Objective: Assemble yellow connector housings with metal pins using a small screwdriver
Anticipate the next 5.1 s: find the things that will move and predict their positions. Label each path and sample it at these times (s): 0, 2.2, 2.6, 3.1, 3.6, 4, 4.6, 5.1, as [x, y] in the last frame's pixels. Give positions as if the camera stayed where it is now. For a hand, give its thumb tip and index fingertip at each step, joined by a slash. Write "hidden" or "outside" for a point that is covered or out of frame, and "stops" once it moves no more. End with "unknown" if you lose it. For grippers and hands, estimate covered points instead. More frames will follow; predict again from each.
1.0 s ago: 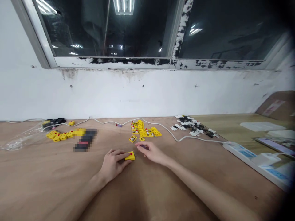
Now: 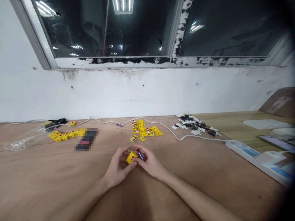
small screwdriver with purple and red handle: [140, 154] [144, 154] [147, 144] [140, 155] [154, 138] [147, 148] [147, 146] [141, 144]
assembled yellow connector with red button: [131, 157] hidden [52, 143] stops
yellow housing top shell: [134, 139] [134, 139] [134, 139] [125, 154] [124, 154] [124, 155] [122, 150] [121, 148]
small yellow square cover: [143, 139] [143, 139] [143, 139] [143, 139] [143, 139] [139, 157] stops
right hand: [133, 158]/[132, 147] [138, 152]/[139, 156] [145, 144]/[142, 141] [139, 155]/[134, 156] [151, 137]/[148, 137] [147, 146]/[143, 150] [147, 148]/[144, 146] [137, 161]/[140, 154]

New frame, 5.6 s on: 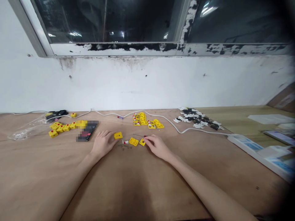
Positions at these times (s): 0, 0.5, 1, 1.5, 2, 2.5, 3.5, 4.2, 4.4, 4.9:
small screwdriver with purple and red handle: [143, 136] [143, 136] [143, 136] [143, 136] [143, 136] [147, 133] [149, 139] [135, 143] [133, 144] [138, 139]
yellow housing base: [134, 142] [134, 142] [134, 142] [138, 150] [132, 160] stops
small yellow square cover: [142, 142] [143, 144] [142, 144] [143, 144] [145, 145] [148, 146] stops
small white cable clamp: hidden hidden hidden hidden hidden hidden [135, 159] [126, 160] [122, 153] [127, 160]
left hand: [118, 139]/[116, 133] [116, 139]/[115, 134] [117, 140]/[116, 134] [123, 149]/[127, 143] [120, 145]/[123, 144] [119, 147]/[120, 143] [135, 163]/[139, 161] [125, 162]/[129, 160] [122, 157]/[124, 154] [125, 164]/[129, 160]
right hand: [145, 140]/[142, 142] [143, 146]/[141, 142] [138, 145]/[135, 140] [139, 155]/[140, 153] [146, 141]/[142, 137] [150, 133]/[149, 132] [148, 136]/[147, 130] [136, 146]/[140, 146] [135, 146]/[138, 147] [140, 142]/[144, 142]

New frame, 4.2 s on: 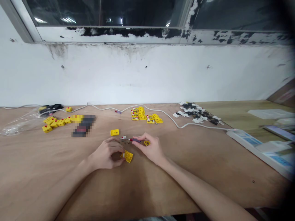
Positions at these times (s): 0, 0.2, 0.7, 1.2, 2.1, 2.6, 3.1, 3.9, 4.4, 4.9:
small screwdriver with purple and red handle: [132, 140] [130, 141] [135, 136] [131, 139] [134, 138] [129, 140] [139, 134] [137, 138] stops
yellow housing base: [128, 157] [126, 155] [127, 156] [125, 152] stops
small white cable clamp: [124, 155] [119, 149] [124, 155] [120, 149] [112, 138] [113, 140] [121, 145] [128, 152] stops
left hand: [122, 158]/[126, 155] [119, 152]/[121, 149] [123, 159]/[126, 155] [120, 150]/[121, 146] [113, 141]/[113, 137] [113, 141]/[114, 138] [121, 148]/[123, 144] [129, 156]/[130, 152] [128, 157]/[130, 151] [127, 153]/[130, 150]
right hand: [133, 141]/[138, 142] [132, 142]/[136, 142] [138, 137]/[143, 137] [133, 139]/[136, 139] [137, 137]/[140, 137] [132, 139]/[135, 139] [144, 133]/[149, 131] [144, 134]/[145, 131] stops

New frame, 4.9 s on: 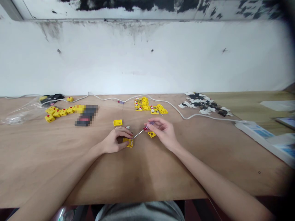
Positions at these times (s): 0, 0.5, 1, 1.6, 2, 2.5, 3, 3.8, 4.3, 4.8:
small screwdriver with purple and red handle: [145, 129] [145, 129] [145, 129] [145, 129] [145, 129] [143, 131] [137, 134] [140, 129] [139, 130] [137, 130]
left hand: [130, 143]/[134, 140] [131, 143]/[134, 140] [131, 146]/[134, 141] [131, 145]/[134, 140] [132, 141]/[132, 140] [131, 140]/[131, 140] [131, 141]/[133, 138] [133, 148]/[135, 147] stops
right hand: [148, 125]/[149, 122] [148, 126]/[149, 122] [148, 125]/[149, 123] [149, 127]/[149, 123] [150, 127]/[149, 122] [146, 131]/[145, 125] [138, 139]/[135, 127] [141, 133]/[141, 119] [138, 134]/[138, 121] [139, 131]/[135, 124]

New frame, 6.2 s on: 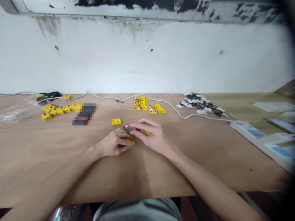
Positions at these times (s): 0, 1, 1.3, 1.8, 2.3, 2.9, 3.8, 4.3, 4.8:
small screwdriver with purple and red handle: [137, 130] [134, 132] [136, 130] [133, 131] hidden hidden hidden [131, 129] [129, 129]
left hand: [131, 148]/[135, 147] [131, 148]/[131, 143] [131, 148]/[127, 143] [131, 148]/[128, 142] [131, 148]/[128, 142] [131, 147]/[123, 144] [132, 147]/[122, 145] [132, 148]/[126, 144] [131, 149]/[125, 144]
right hand: [136, 130]/[128, 124] [136, 131]/[125, 124] [140, 131]/[133, 130] [140, 130]/[139, 131] [136, 134]/[136, 132] [141, 135]/[136, 134] [137, 138]/[138, 139] [128, 135]/[131, 136] [134, 133]/[124, 126]

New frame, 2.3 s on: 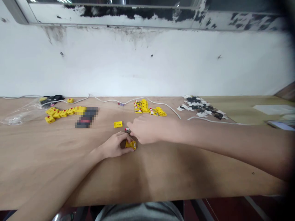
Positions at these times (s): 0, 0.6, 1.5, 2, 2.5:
left hand: [133, 150]/[130, 144] [133, 150]/[125, 146] [134, 150]/[124, 147] [134, 151]/[128, 146] [133, 151]/[127, 146]
right hand: [138, 136]/[138, 134] [143, 138]/[138, 137] [139, 140]/[140, 141] [130, 137]/[133, 138] [136, 135]/[126, 128]

